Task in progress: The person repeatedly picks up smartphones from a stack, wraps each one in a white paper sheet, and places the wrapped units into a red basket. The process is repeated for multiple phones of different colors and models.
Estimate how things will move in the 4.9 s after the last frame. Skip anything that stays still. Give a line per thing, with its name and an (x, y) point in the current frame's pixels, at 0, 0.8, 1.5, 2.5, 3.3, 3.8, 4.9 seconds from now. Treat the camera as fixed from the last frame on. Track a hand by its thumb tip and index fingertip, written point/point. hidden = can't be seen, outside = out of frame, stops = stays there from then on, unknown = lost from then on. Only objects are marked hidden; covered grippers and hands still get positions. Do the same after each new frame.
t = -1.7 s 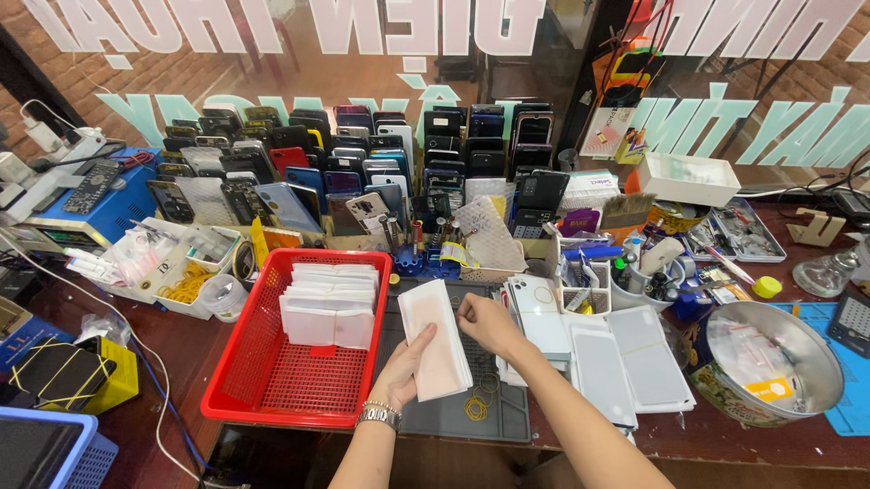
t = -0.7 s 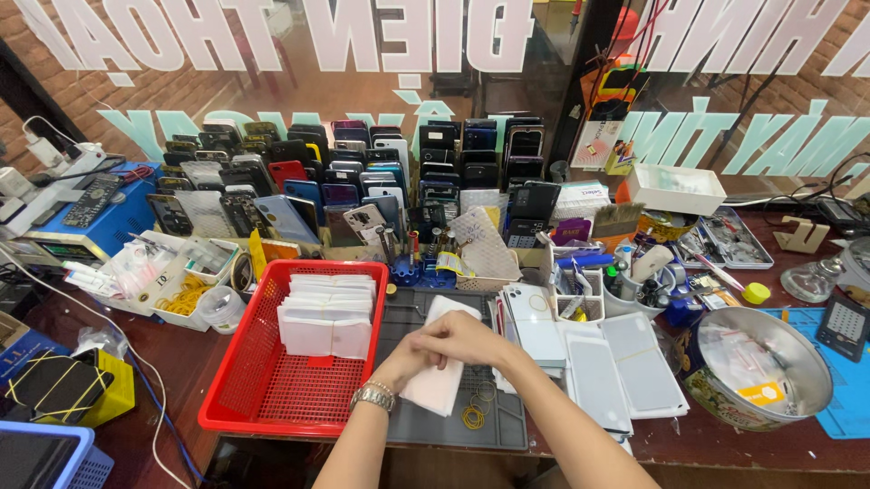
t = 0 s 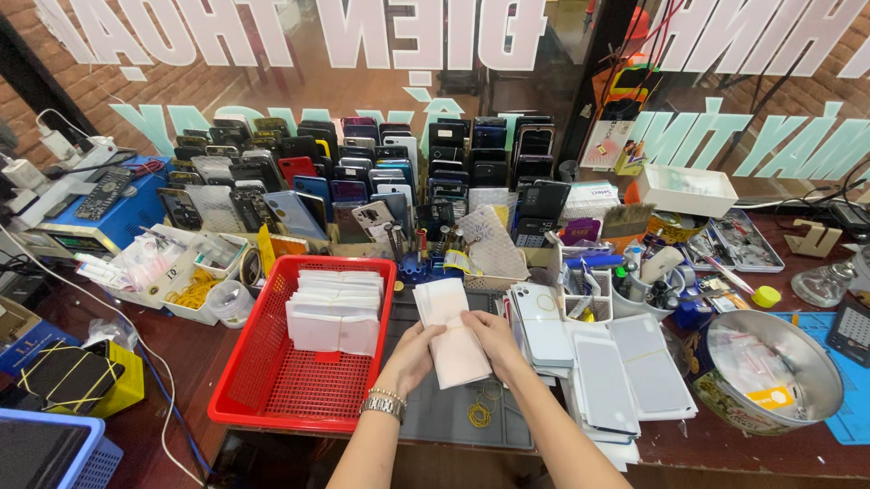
bundle of pink phone backs in white sleeves: (451, 333) (361, 290) (315, 340) (327, 337) stops
yellow rubber band: (450, 330) (361, 291) hidden (328, 336) stops
yellow rubber band: (542, 321) (542, 321) (542, 321) hidden (472, 336) (433, 333) (468, 316)
white phone back panel: (544, 323) (544, 323) (544, 323) (536, 320) (473, 342) (434, 340) (458, 363)
dark green phone back panel: hidden hidden hidden hidden (485, 391) (448, 379) hidden
left hand: (442, 326)/(447, 317) (334, 299)/(329, 293) (321, 333)/(307, 336) (511, 328)/(518, 329) (462, 325)/(479, 327) (406, 313)/(449, 318) (465, 364)/(475, 366)
right hand: (464, 315)/(456, 320) (386, 308)/(385, 291) (344, 339)/(338, 326) (519, 334)/(557, 310) (491, 311)/(491, 316) (492, 332)/(493, 315) (469, 303)/(462, 310)

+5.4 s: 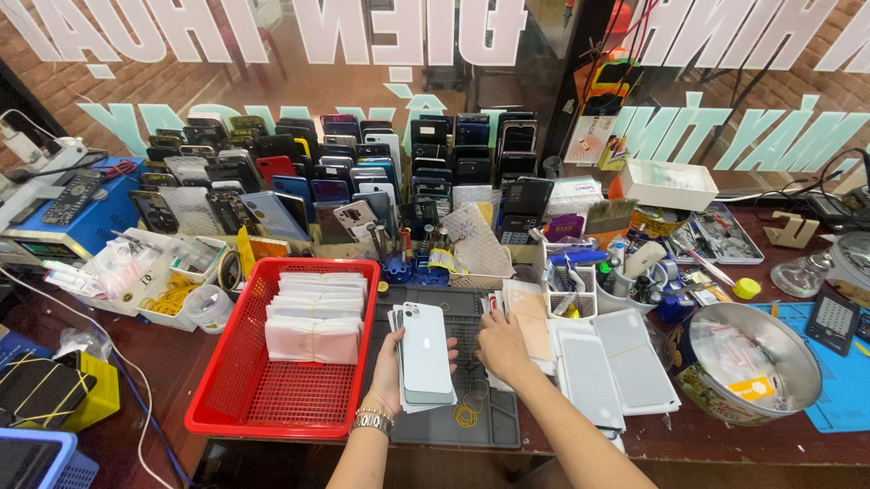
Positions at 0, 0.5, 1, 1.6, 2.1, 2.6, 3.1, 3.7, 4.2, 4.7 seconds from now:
white phone back panel: (426, 349) (448, 342) (453, 343) (464, 328) (461, 332) (455, 328) (467, 326) (468, 313) (460, 326) (497, 245)
dark green phone back panel: hidden (451, 392) (453, 394) (469, 365) (463, 363) stops
white paper sleeve: hidden (403, 338) (406, 331) (420, 347) (419, 344) (412, 342) (421, 323) (424, 326) (424, 308) (440, 303)
left hand: (402, 329)/(442, 329) (418, 326)/(430, 325) (414, 321)/(426, 321) (408, 338)/(399, 333) (398, 333)/(389, 323) (395, 336)/(384, 334) (412, 322)/(407, 339) (409, 315)/(414, 315) (416, 298)/(421, 296) (437, 301)/(436, 300)
right hand: (476, 349)/(478, 343) (453, 339)/(443, 332) (459, 341)/(451, 334) (466, 324)/(466, 316) (464, 333)/(469, 324) (457, 328)/(475, 305) (466, 321)/(485, 302) (469, 294)/(464, 283) (454, 304)/(447, 295) (515, 243)/(522, 224)

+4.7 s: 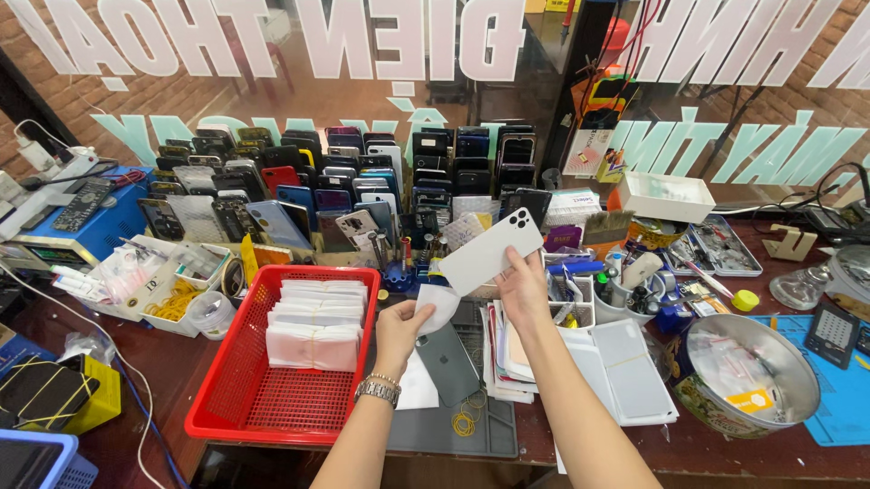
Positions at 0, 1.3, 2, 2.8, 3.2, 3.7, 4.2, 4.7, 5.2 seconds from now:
white phone back panel: (491, 253) (453, 295) (440, 324) hidden hidden hidden hidden hidden hidden
dark green phone back panel: (447, 363) (447, 363) (447, 363) (447, 363) (428, 351) (452, 352) (456, 346) (447, 348) (447, 350)
white paper sleeve: (435, 310) (447, 340) (437, 324) (377, 377) (375, 369) stops
white paper sleeve: (417, 384) (417, 384) (417, 384) (417, 384) (417, 384) (415, 354) (422, 357) (416, 365) (417, 367)
left hand: (432, 308)/(431, 307) (440, 311)/(449, 319) (403, 326)/(405, 325) (403, 357)/(398, 343) (421, 373)/(417, 355) (437, 395)/(424, 358) (427, 379)/(407, 349) (411, 368)/(404, 366) (413, 364)/(401, 332)
right hand: (509, 251)/(516, 233) (464, 277)/(468, 243) (452, 329)/(452, 322) (407, 375)/(405, 366) (434, 369)/(460, 334) (452, 359)/(475, 338) (459, 357)/(478, 325) (455, 358)/(468, 327) (458, 356)/(470, 329)

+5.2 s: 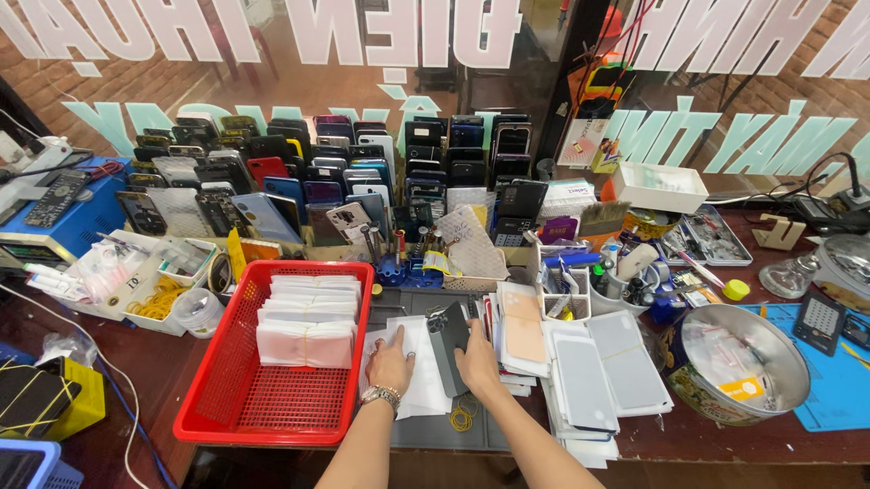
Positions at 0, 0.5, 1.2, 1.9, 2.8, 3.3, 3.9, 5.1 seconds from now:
dark green phone back panel: (451, 349) (455, 344) (450, 344) (482, 311) (462, 289) (452, 312) (423, 359) hidden
white paper sleeve: (417, 363) (419, 359) (422, 341) (423, 346) (436, 362) (438, 367) (424, 354) (373, 367)
left hand: (412, 359)/(399, 326) (416, 349)/(407, 350) (425, 334)/(412, 326) (426, 315)/(427, 322) (436, 328)/(441, 334) (439, 327)/(445, 332) (411, 309)/(417, 313) (418, 380)/(418, 355)
right hand: (458, 351)/(470, 323) (448, 351)/(460, 323) (438, 343)/(447, 321) (481, 304)/(490, 292) (466, 284)/(471, 262) (460, 283)/(465, 251) (437, 311)/(434, 298) (418, 331)/(416, 306)

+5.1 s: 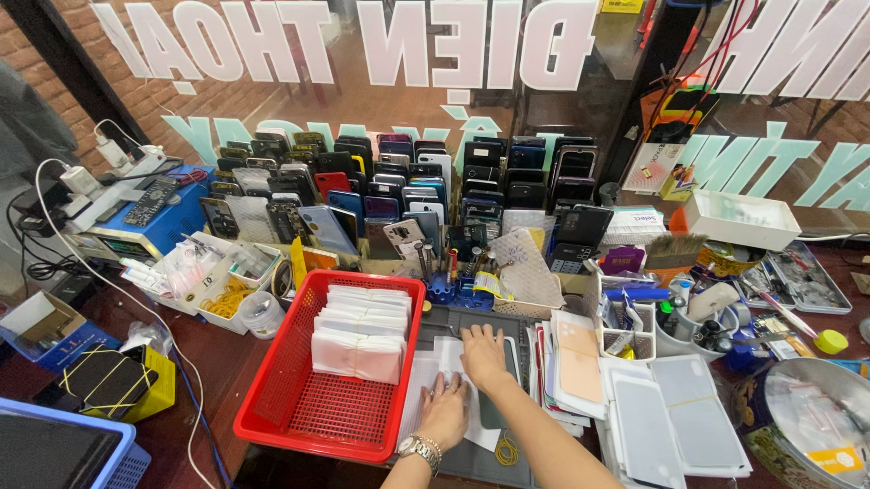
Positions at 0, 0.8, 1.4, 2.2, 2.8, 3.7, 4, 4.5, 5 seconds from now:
dark green phone back panel: (496, 387) (496, 387) (496, 387) (504, 397) (498, 390) (531, 289) (512, 302) (510, 312) (505, 325)
white paper sleeve: (454, 369) (455, 365) (449, 333) (447, 362) (457, 392) (475, 364) (479, 366) (480, 363) (482, 378)
left hand: (463, 409)/(464, 382) (466, 410)/(460, 375) (447, 333)/(442, 327) (444, 354)/(443, 352) (449, 357)/(445, 352) (479, 357)/(480, 351) (483, 356)/(484, 350) (482, 351)/(485, 348) (479, 349)/(489, 355)
right hand: (465, 357)/(464, 331) (469, 348)/(462, 347) (471, 317)/(466, 321) (485, 390)/(517, 358) (489, 374)/(509, 350) (549, 274)/(547, 274) (534, 284)/(534, 284) (529, 291)/(526, 287) (511, 289)/(510, 285)

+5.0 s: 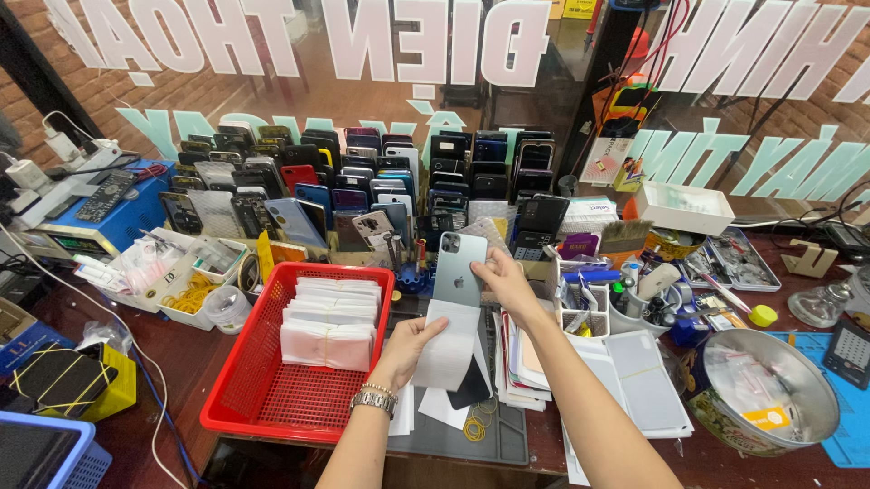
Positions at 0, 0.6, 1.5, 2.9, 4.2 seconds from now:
dark green phone back panel: (458, 278) (433, 343) hidden hidden hidden
black phone back panel: (470, 380) (470, 380) (451, 344) (481, 306) (484, 264)
white paper sleeve: (446, 345) (430, 341) (395, 361) (402, 387) (402, 387)
white paper sleeve: (442, 403) (442, 403) (442, 403) (422, 315) (452, 319)
left hand: (444, 321)/(454, 328) (423, 303)/(430, 310) (419, 341)/(414, 335) (414, 325)/(418, 312) (453, 323)/(453, 325)
right hand: (472, 265)/(472, 262) (439, 288)/(434, 293) (435, 360)/(448, 340) (490, 304)/(488, 302) (490, 275)/(498, 251)

